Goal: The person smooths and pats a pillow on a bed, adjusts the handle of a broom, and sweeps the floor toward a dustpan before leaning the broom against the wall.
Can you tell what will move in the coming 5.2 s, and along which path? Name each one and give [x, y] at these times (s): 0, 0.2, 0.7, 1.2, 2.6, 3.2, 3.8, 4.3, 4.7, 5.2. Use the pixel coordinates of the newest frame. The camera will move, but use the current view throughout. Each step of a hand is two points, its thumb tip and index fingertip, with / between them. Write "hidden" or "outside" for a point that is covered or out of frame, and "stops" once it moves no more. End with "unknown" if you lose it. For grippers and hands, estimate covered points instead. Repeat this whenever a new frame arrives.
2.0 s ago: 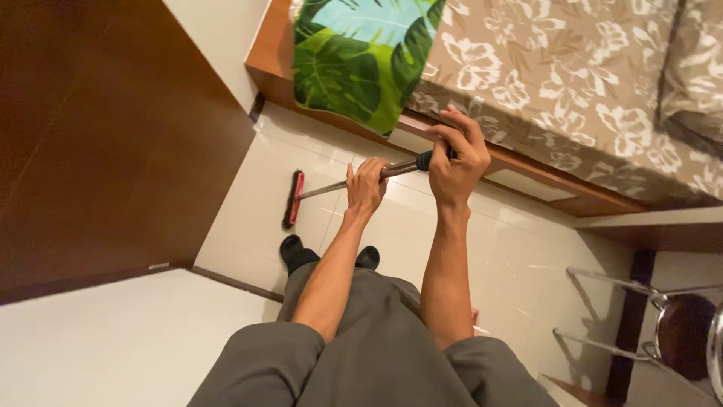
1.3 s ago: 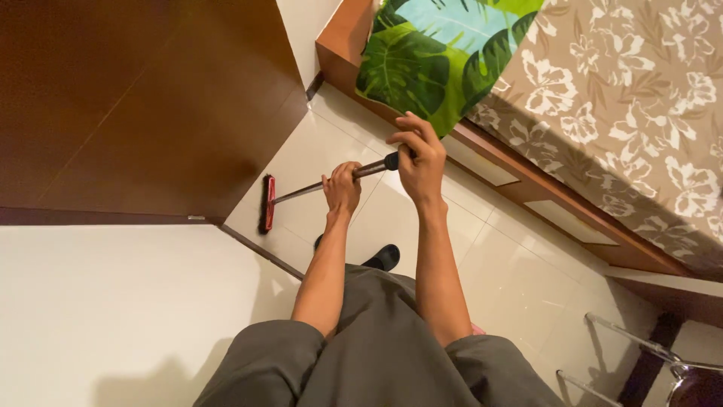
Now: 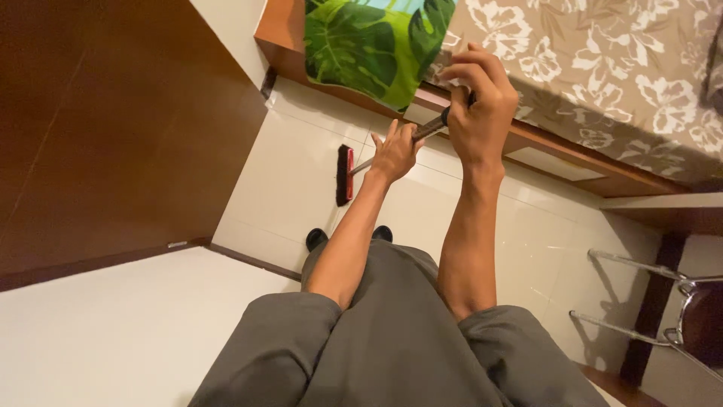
broom with red head and metal handle: [369, 163] [391, 163] [398, 147] [334, 111] [238, 81] [258, 88] [324, 107] [326, 92] [284, 51] [264, 19]
left hand: [421, 142]/[413, 130] [442, 142]/[434, 129] [441, 142]/[442, 127] [383, 120]/[387, 103] [308, 105]/[314, 91] [321, 110]/[326, 96] [382, 129]/[389, 112] [378, 114]/[387, 92] [337, 73]/[346, 50] [320, 48]/[329, 28]
right hand: [462, 82]/[448, 80] [493, 82]/[478, 75] [530, 87]/[512, 80] [451, 58]/[435, 50] [325, 36]/[304, 19] [340, 46]/[323, 31] [431, 68]/[414, 47] [439, 52]/[421, 40] outside outside

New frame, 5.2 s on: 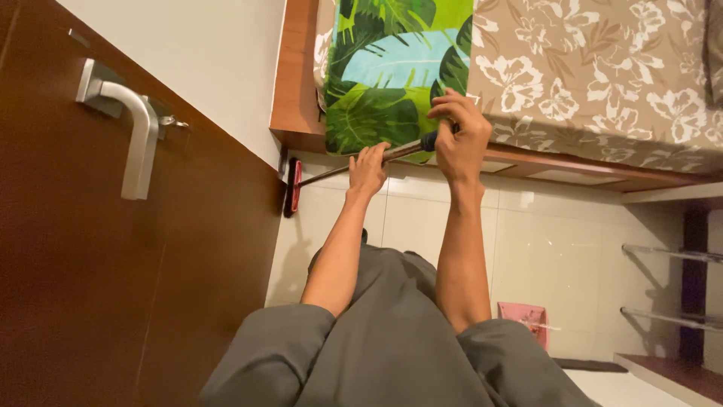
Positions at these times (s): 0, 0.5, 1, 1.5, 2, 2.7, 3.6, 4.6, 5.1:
broom with red head and metal handle: [343, 170] [359, 166] [337, 164] [364, 170] [431, 189] [512, 233] [559, 260] [489, 254] [383, 258]
left hand: [382, 165]/[387, 145] [404, 165]/[408, 146] [381, 165]/[384, 148] [400, 171]/[407, 155] [459, 192]/[468, 176] [528, 238]/[542, 224] [564, 264]/[581, 252] [506, 252]/[519, 240] [417, 244]/[426, 230]
right hand: [449, 118]/[433, 112] [477, 119]/[460, 105] [446, 124]/[429, 117] [482, 137]/[466, 129] [577, 175]/[562, 162] [694, 256]/[685, 238] outside [675, 285]/[667, 268] [523, 253]/[509, 241]

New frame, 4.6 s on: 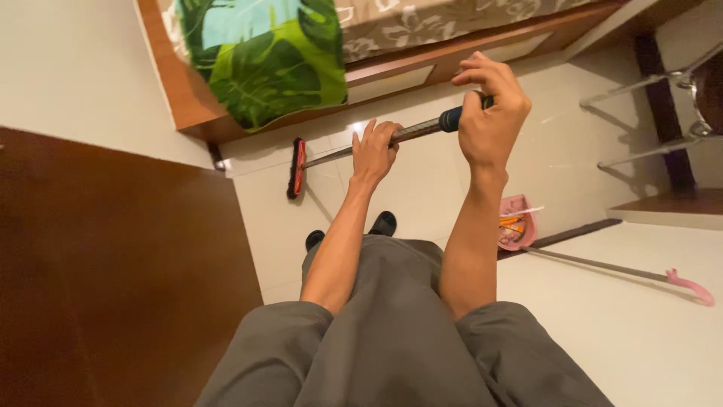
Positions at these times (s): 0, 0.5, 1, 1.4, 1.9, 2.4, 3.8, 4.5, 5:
broom with red head and metal handle: [347, 151] [250, 198] [223, 223] [266, 209] [339, 191] [360, 185] [295, 219] [287, 232] [287, 230]
left hand: [392, 146]/[398, 129] [307, 176]/[308, 158] [282, 198]/[283, 179] [319, 188]/[322, 169] [382, 169]/[386, 148] [390, 164]/[392, 146] [335, 181]/[327, 162] [330, 190]/[321, 174] [337, 190]/[331, 173]
right hand: [480, 94]/[461, 80] [323, 129]/[301, 122] [280, 166]/[253, 161] [340, 158]/[314, 150] [446, 128]/[421, 119] [465, 121]/[444, 119] [357, 126]/[335, 130] [332, 153]/[306, 155] [343, 155]/[314, 154]

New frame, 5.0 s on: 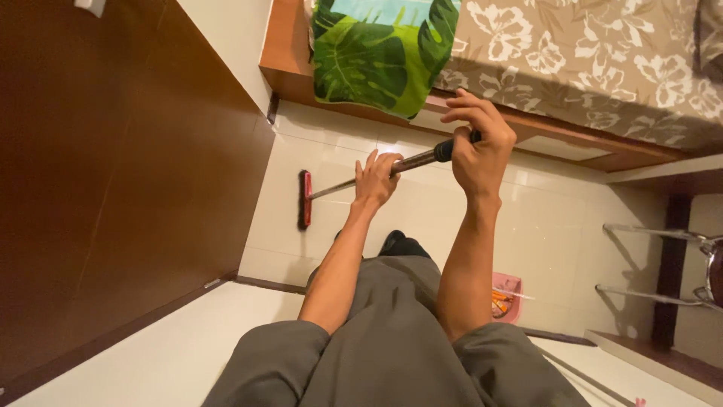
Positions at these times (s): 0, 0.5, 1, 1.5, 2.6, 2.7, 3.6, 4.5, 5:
broom with red head and metal handle: [351, 182] [351, 181] [443, 182] [527, 189] [505, 199] [490, 200] [457, 207] [545, 206] [524, 188]
left hand: [396, 177]/[400, 160] [388, 177]/[393, 161] [466, 182]/[471, 166] [536, 190]/[544, 172] [518, 184]/[523, 166] [504, 183]/[507, 168] [473, 187]/[476, 171] [570, 177]/[563, 157] [534, 179]/[541, 156]
right hand: [466, 132]/[447, 117] [459, 136]/[442, 128] [584, 147]/[570, 140] [701, 171]/[686, 158] [682, 150]/[672, 141] [657, 148]/[645, 139] [586, 141]/[573, 137] [707, 139]/[694, 134] [705, 138]/[691, 136]

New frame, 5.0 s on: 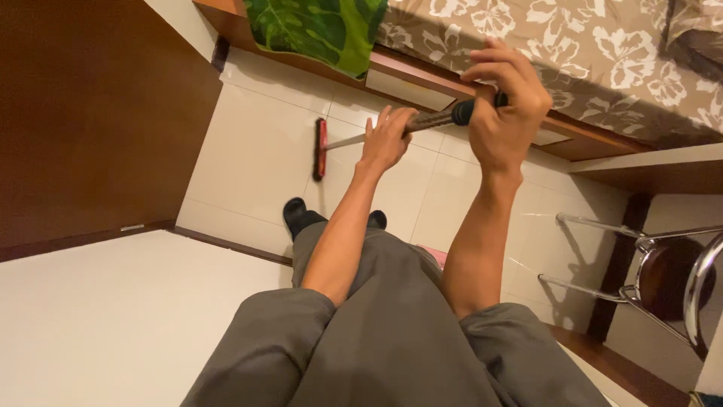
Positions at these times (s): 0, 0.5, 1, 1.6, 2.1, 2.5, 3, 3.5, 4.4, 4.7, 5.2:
broom with red head and metal handle: [360, 139] [262, 117] [171, 93] [183, 100] [178, 98] [159, 95] [185, 100] [169, 94] [154, 81] [183, 80] [203, 74]
left hand: [408, 138]/[414, 113] [320, 123]/[326, 102] [244, 108]/[251, 90] [259, 115]/[265, 97] [268, 114]/[275, 93] [243, 107]/[249, 90] [266, 117]/[273, 95] [264, 111]/[270, 88] [238, 96]/[238, 74] [261, 95]/[260, 74] [285, 90]/[291, 70]
right hand: [492, 81]/[471, 75] [364, 60]/[344, 49] [239, 43]/[216, 26] [245, 52]/[224, 32] [237, 38]/[207, 12] [217, 41]/[192, 23] [240, 42]/[216, 21] [213, 17]/outside [185, 16]/[179, 1] [242, 24]/[222, 5] outside

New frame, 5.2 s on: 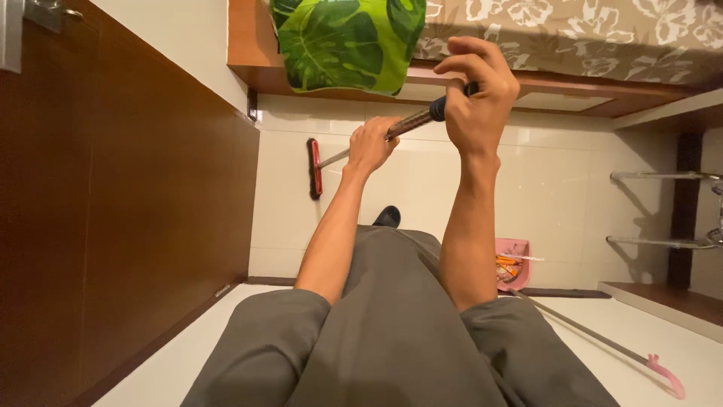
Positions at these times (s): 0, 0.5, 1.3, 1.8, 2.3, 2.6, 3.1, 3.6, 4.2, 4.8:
broom with red head and metal handle: [346, 153] [332, 153] [430, 142] [521, 110] [513, 116] [504, 107] [366, 104] [290, 81] [264, 74] [277, 72]
left hand: [395, 140]/[399, 121] [372, 145]/[377, 126] [481, 134]/[477, 116] [515, 125]/[511, 103] [503, 123]/[506, 109] [487, 124]/[493, 101] [413, 106]/[422, 84] [342, 87]/[350, 69] [326, 83]/[324, 65] [335, 85]/[333, 59]
right hand: [463, 80]/[441, 66] [436, 92]/[416, 82] [571, 86]/[556, 64] [596, 58]/[580, 41] [586, 49]/[569, 33] [588, 56]/[567, 39] [500, 30]/[482, 9] [392, 2]/outside outside outside

